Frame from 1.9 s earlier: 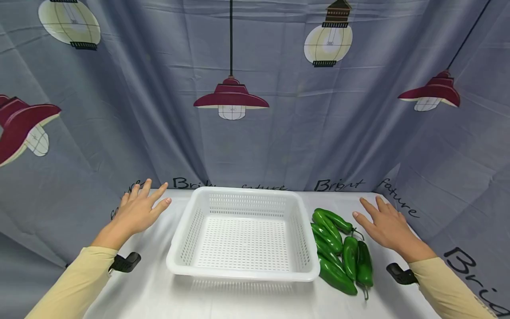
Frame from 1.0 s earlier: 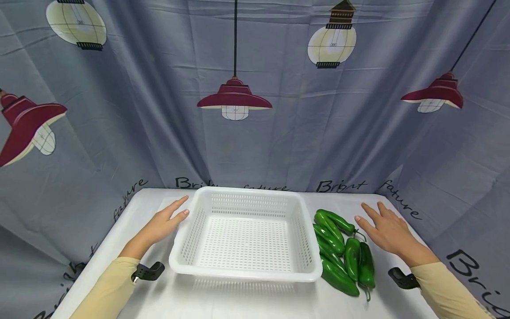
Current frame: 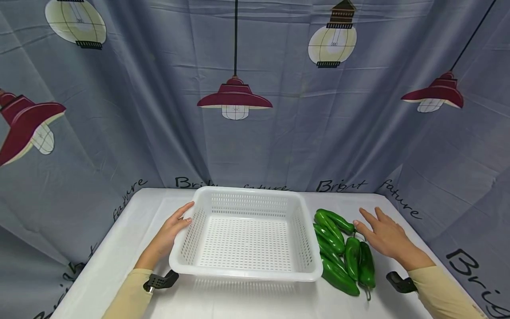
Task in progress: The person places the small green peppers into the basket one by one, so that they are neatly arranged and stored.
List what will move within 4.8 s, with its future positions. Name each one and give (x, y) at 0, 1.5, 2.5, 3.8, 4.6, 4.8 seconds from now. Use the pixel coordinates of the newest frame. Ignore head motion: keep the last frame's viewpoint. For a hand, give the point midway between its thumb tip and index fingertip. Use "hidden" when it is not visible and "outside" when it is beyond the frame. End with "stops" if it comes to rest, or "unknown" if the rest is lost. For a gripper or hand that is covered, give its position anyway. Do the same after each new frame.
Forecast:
right hand: (365, 217) (375, 230) (378, 245) (373, 251) (377, 253) (378, 253)

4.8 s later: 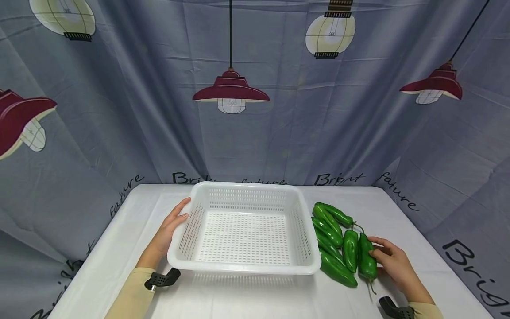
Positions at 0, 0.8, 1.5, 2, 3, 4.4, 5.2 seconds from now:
small green pepper: (367, 257) (368, 248) (346, 220) (313, 208) (249, 211) (211, 224) (205, 230)
right hand: (376, 246) (375, 237) (352, 208) (321, 197) (255, 202) (215, 217) (214, 216)

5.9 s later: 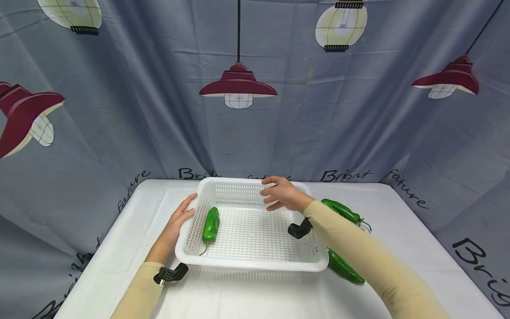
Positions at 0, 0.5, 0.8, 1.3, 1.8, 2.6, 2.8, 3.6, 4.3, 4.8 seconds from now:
right hand: (266, 189) (324, 188) (362, 198) (394, 215) (391, 229) (375, 237) (372, 238) (361, 237) stops

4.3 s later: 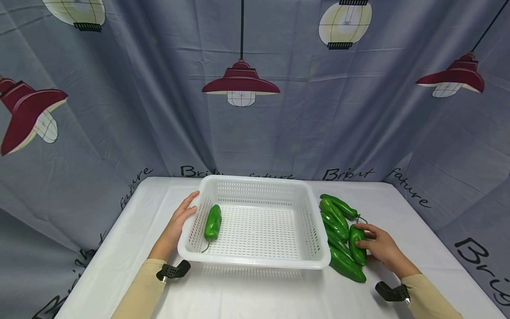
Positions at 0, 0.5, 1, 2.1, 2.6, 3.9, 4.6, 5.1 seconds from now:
small green pepper: (357, 245) (357, 243) (359, 235) (299, 205) (265, 206) (237, 215) (229, 220) (226, 224)
right hand: (362, 235) (364, 234) (365, 226) (302, 195) (269, 198) (239, 208) (231, 214) (229, 216)

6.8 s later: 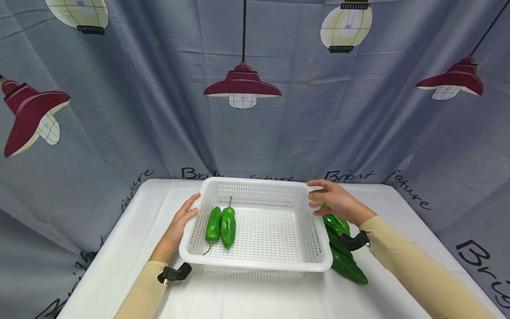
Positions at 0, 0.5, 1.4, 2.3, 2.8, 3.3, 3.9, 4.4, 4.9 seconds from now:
small green pepper: (342, 208) (342, 208) (342, 208) (342, 208) (332, 205) (330, 204) (337, 206) (345, 205) (348, 205)
right hand: (312, 190) (353, 202) (364, 195) (351, 205) (340, 205) (333, 207) (341, 205) (347, 203) (351, 201)

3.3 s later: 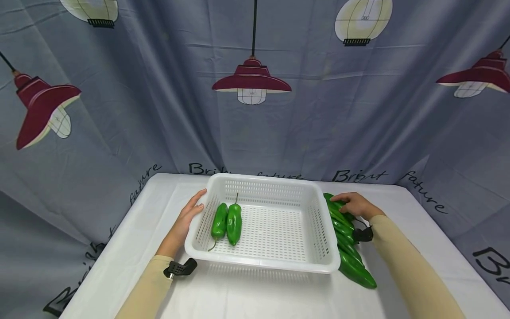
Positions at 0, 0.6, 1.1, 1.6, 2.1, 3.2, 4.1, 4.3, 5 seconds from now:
small green pepper: (339, 206) (347, 207) (355, 207) (358, 207) (351, 201) (302, 195) (268, 205) (263, 207) (253, 213)
right hand: (342, 207) (350, 206) (357, 204) (361, 202) (354, 195) (305, 189) (269, 201) (264, 203) (253, 209)

